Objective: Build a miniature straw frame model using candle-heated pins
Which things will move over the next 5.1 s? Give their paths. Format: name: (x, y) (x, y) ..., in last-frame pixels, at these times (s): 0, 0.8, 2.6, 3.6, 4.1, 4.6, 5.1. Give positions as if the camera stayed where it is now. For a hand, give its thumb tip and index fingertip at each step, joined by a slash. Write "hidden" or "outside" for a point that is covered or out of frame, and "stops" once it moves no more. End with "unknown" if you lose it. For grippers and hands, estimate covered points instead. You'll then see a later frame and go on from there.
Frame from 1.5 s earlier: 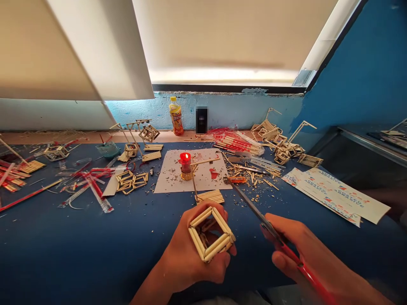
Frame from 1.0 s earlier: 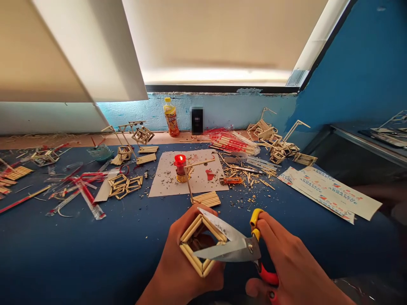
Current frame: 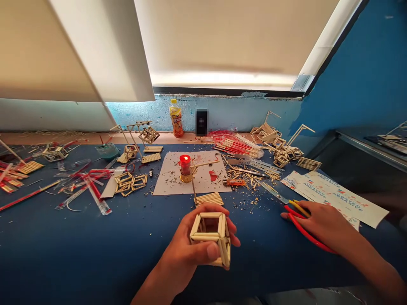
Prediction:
wooden stick cube frame: (211, 238) (220, 241) (215, 230) stops
left hand: (221, 251)/(226, 214) (235, 257)/(229, 229) (160, 201)/(163, 194) (142, 163)/(143, 159) unknown
right hand: (283, 212)/(298, 219) (235, 242)/(228, 254) (230, 170)/(237, 174) (239, 172)/(248, 180) (217, 272)/(221, 283) (220, 223)/(231, 238) (206, 169)/(210, 182)

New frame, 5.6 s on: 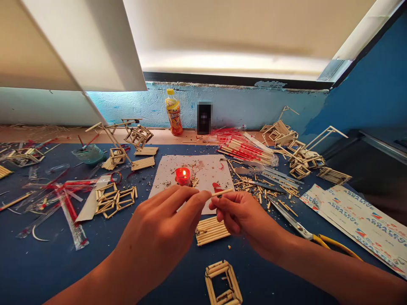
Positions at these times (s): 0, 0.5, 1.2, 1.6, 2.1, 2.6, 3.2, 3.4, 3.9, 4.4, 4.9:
left hand: (198, 206)/(211, 200) (218, 293)/(231, 285) outside outside (205, 235)/(205, 227) (200, 214)/(211, 199) unknown
right hand: (212, 199)/(212, 214) (240, 257)/(230, 248) outside outside (234, 222)/(223, 220) (228, 207)/(220, 204) unknown

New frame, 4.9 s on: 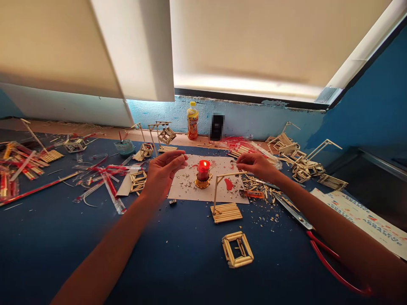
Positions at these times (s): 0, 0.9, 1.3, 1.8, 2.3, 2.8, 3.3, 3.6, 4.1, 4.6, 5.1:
small round silver magnet: hidden (190, 164) (190, 166) (189, 166) (186, 167) (221, 208) (233, 221) (233, 221) (233, 221) (234, 221) (236, 225)
short translucent glue stick: hidden (210, 159) (210, 160) (210, 160) (214, 150) (248, 217) (248, 225) (245, 223) stops
left hand: (186, 158)/(184, 153) (191, 166)/(189, 160) (192, 168)/(190, 163) (191, 168)/(189, 163) (188, 168)/(192, 166) (223, 211)/(225, 202) (234, 226)/(236, 213) (235, 225)/(238, 215) (236, 226)/(237, 213) (235, 224)/(234, 217) (235, 226)/(235, 219)
right hand: (235, 165)/(236, 166) (211, 158)/(211, 160) (211, 160)/(212, 161) (211, 158)/(211, 161) (217, 151)/(218, 150) (253, 218)/(258, 214) (258, 229)/(263, 226) (252, 228)/(258, 225) (247, 225)/(252, 224) (248, 227)/(250, 225) (252, 229)/(250, 230)

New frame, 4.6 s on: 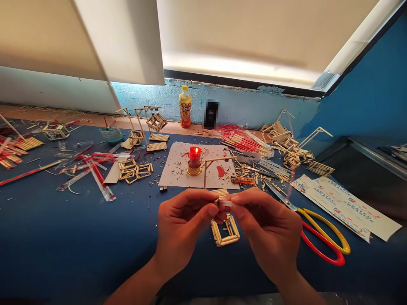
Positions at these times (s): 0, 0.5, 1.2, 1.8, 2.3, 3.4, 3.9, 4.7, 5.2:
small round silver magnet: (217, 202) (219, 206) (215, 201) (212, 199) (209, 198) (209, 203) (208, 208) (185, 151) (188, 149)
short translucent glue stick: (226, 203) (227, 205) (222, 200) (219, 199) (216, 200) hidden hidden (230, 123) hidden
left hand: (218, 205)/(218, 198) (219, 208)/(218, 200) (214, 203)/(216, 198) (211, 200)/(212, 196) (208, 201)/(209, 194) (212, 205)/(208, 200) (213, 208)/(207, 202) (188, 150)/(186, 149) (190, 149)/(188, 149)
right hand: (231, 208)/(232, 205) (236, 209)/(232, 209) (232, 210)/(226, 211) (229, 215)/(216, 209) (220, 218)/(212, 207) unknown

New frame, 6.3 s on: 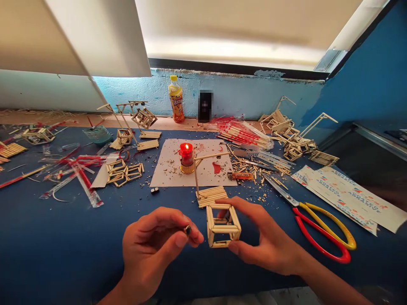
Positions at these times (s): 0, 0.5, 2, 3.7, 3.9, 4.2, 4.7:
wooden stick cube frame: (223, 225) (233, 232) (238, 235) (234, 244) (233, 242) (233, 241) (234, 239)
small round silver magnet: (188, 230) (216, 233) (222, 235) (264, 268) (264, 264) (262, 263) (262, 257)
left hand: (188, 229)/(189, 227) (216, 237)/(217, 233) (217, 241)/(224, 239) unknown
right hand: (227, 245)/(218, 202) (232, 258)/(231, 203) (226, 240)/(220, 197) (269, 276)/(243, 272) (271, 274)/(245, 270) (271, 274)/(244, 268) (272, 263)/(255, 242)

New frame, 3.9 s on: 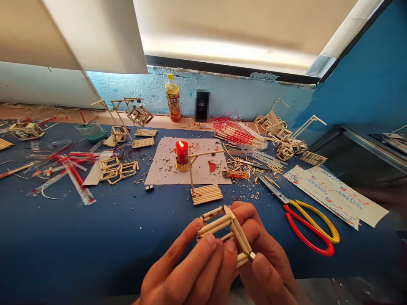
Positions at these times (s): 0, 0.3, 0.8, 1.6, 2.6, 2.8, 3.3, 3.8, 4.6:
wooden stick cube frame: (225, 236) (225, 235) (226, 232) (226, 235) (217, 229) (217, 229) (209, 251) (210, 273) (217, 237)
small round silver magnet: (252, 255) (251, 254) (250, 248) (236, 228) (233, 229) (234, 230) (212, 220) (216, 232) (208, 209)
left hand: (211, 253)/(240, 266) (216, 253)/(239, 263) (224, 248)/(240, 247) (220, 238)/(226, 239) (213, 237)/(220, 241) (210, 235)/(218, 239) (201, 229)/(205, 242) (210, 238)/(213, 258) (210, 213)/(206, 234)
right hand: (258, 263)/(236, 262) (259, 264)/(235, 260) (260, 253)/(245, 235) (249, 243)/(237, 218) (239, 232)/(238, 240) (245, 229)/(245, 239) (250, 210)/(243, 199) (220, 246)/(215, 238) (228, 237)/(226, 229)

